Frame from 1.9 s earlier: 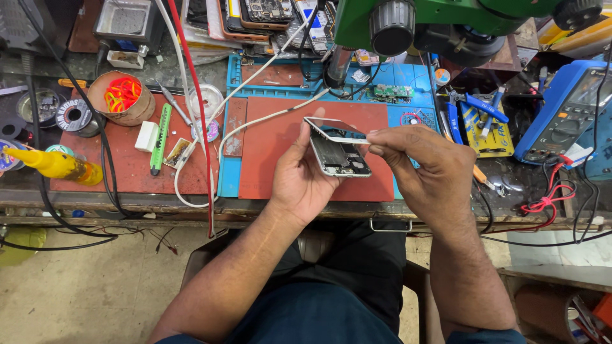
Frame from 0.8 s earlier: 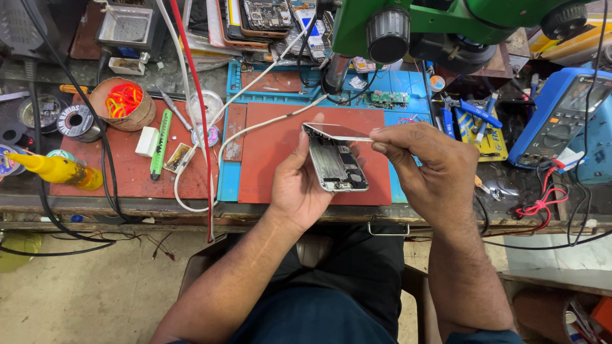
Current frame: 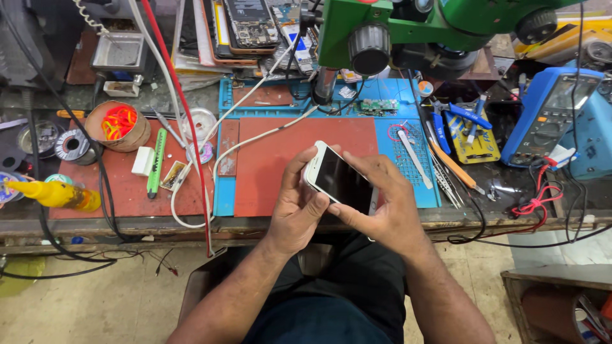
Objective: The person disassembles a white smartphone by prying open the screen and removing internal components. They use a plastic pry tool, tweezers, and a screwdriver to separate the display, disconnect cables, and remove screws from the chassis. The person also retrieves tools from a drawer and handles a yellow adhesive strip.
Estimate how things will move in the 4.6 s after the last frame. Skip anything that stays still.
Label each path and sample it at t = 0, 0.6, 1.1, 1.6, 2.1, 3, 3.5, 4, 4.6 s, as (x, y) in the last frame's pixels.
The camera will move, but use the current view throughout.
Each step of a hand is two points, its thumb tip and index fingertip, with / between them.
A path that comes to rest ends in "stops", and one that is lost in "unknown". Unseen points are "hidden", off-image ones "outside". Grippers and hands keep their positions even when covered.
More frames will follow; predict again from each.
silver smartphone chassis: (340, 183) (341, 185) (338, 208) (335, 214) (334, 228) (324, 210) stops
white smartphone screen assembly: (342, 179) (344, 182) (342, 175) (347, 158) (345, 151) (323, 134) (327, 139) (325, 140) (335, 146)
perforated metal tweezers: (445, 180) (445, 180) hidden hidden hidden (447, 187) (437, 214) (374, 202) (375, 203)
left hand: (325, 198)/(314, 149) (325, 199)/(315, 151) (294, 172)/(320, 152) (300, 180)/(343, 172) (302, 170)/(349, 169) (286, 157)/(332, 155) (286, 161)/(335, 159) (282, 164)/(337, 164) (285, 164)/(339, 164)
right hand: (332, 211)/(345, 155) (334, 211)/(346, 160) (376, 206)/(372, 174) (378, 161)/(381, 145) (366, 143)/(370, 118) (464, 215)/(469, 202) (409, 218)/(412, 206) (354, 200)/(360, 195) (352, 200)/(358, 195)

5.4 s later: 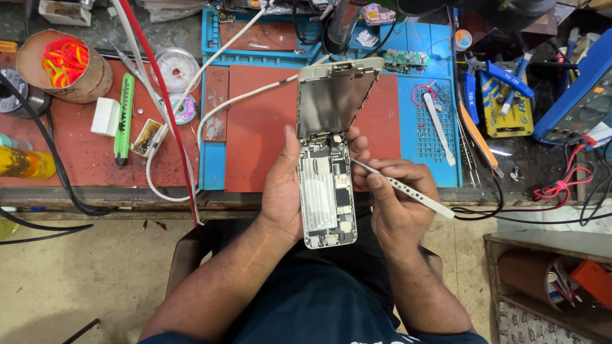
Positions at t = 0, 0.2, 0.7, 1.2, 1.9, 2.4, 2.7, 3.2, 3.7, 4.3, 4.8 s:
white smartphone screen assembly: (335, 98) (338, 99) (347, 103) (342, 100) (345, 100) (333, 92) (335, 93) (333, 92) (340, 95) (334, 92) (335, 87)
perforated metal tweezers: (404, 189) (405, 181) (401, 191) (396, 194) (391, 191) (384, 194) (384, 194) (381, 192) stops
right hand: (375, 176)/(388, 171) (373, 174)/(389, 164) (366, 173)/(378, 168) (362, 174)/(376, 170) (358, 172)/(371, 169) stops

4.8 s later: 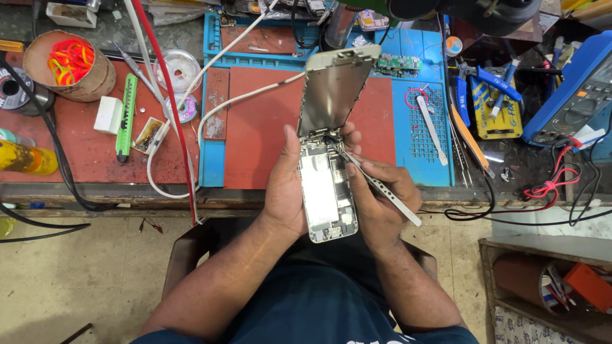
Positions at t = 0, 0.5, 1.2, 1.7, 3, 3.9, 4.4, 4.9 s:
silver smartphone chassis: (328, 188) (328, 189) (328, 188) (332, 267) (283, 124) (278, 112) (278, 110) (385, 171)
white smartphone screen assembly: (335, 90) (338, 94) (335, 88) (385, 160) (356, 132) stops
perforated metal tweezers: (380, 186) (378, 188) (394, 192) hidden (402, 88) stops
left hand: (282, 128)/(347, 128) (283, 130)/(347, 129) (285, 127)/(347, 125) (317, 203)/(364, 207) (300, 166)/(256, 85) (295, 147)/(234, 51) (281, 146)/(239, 45) (370, 198)/(372, 102)
right hand: (353, 170)/(366, 169) (352, 168)/(365, 167) (376, 170)/(387, 170) (392, 161)/(391, 151) (300, 205)/(300, 192) (294, 212)/(299, 205) (384, 183)/(397, 158) (405, 182)/(412, 161)

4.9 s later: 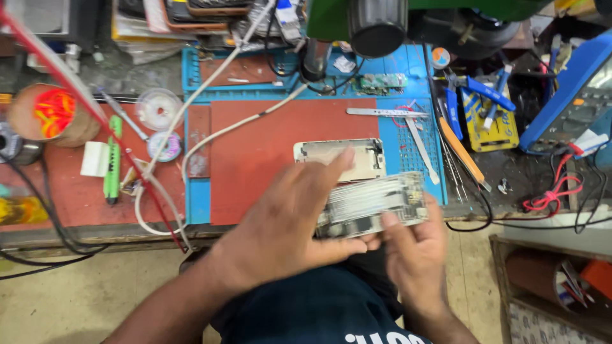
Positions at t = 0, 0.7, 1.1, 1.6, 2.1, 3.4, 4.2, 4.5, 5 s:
silver smartphone chassis: (369, 205) (403, 195) (380, 184) (349, 180) (327, 174) (313, 178) stops
white smartphone screen assembly: (342, 160) (324, 153) (269, 142) (259, 128) (242, 142) stops
wooden tool drawer: hidden hidden hidden hidden hidden (107, 254) (122, 284) (100, 326) (100, 326)
left hand: (349, 241)/(341, 153) (320, 178)/(322, 129) (271, 174)/(265, 110) (264, 153)/(245, 111) (290, 183)/(302, 139) (246, 249)/(252, 245) (254, 317)/(264, 310) (235, 332)/(234, 318) (170, 310)/(163, 302)
right hand: (389, 216)/(397, 192) (421, 203)/(434, 183) (399, 192)/(412, 164) (371, 176)/(383, 143) (314, 206)/(341, 159) (303, 290)/(296, 283) (290, 302)/(283, 294) (283, 311)/(278, 301) (287, 302)/(273, 300)

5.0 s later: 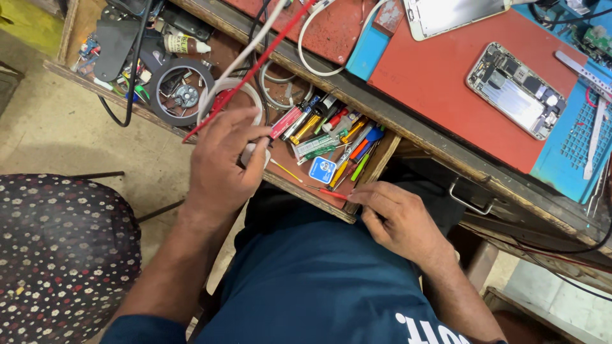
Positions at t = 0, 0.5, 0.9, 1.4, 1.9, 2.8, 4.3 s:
wooden tool drawer: (225, 103) (225, 103) (225, 103) (216, 111) (211, 112) (236, 109) (284, 121)
purple screwdriver: hidden hidden hidden hidden hidden (564, 131) (588, 135)
left hand: (265, 143)/(265, 129) (298, 147)/(295, 137) (320, 191)/(317, 182) (322, 233)/(315, 217) (322, 236)/(317, 221) (310, 230)/(315, 225) (324, 216)/(329, 218)
right hand: (364, 208)/(352, 198) (349, 208)/(337, 197) (362, 224)/(350, 213) (345, 241)/(338, 230) (341, 124)/(335, 117) (494, 155)/(516, 145) (481, 234)/(485, 218)

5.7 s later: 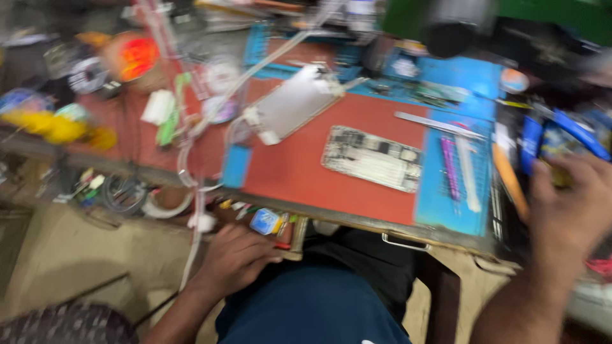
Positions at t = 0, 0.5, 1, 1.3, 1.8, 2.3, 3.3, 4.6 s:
wooden tool drawer: (163, 203) (141, 215) (149, 232) (147, 241) (149, 249) (136, 244) (176, 216) (185, 187)
red screwdriver with silver cap: (264, 227) (264, 227) (264, 227) (264, 227) hidden hidden (403, 297) (404, 188)
left hand: (274, 259)/(269, 253) (270, 266)/(267, 267) (264, 290)/(261, 297) (266, 309)/(261, 313) (271, 316)/(264, 317) (258, 306)/(260, 309) (268, 257)/(274, 264) (312, 141)/(324, 87)

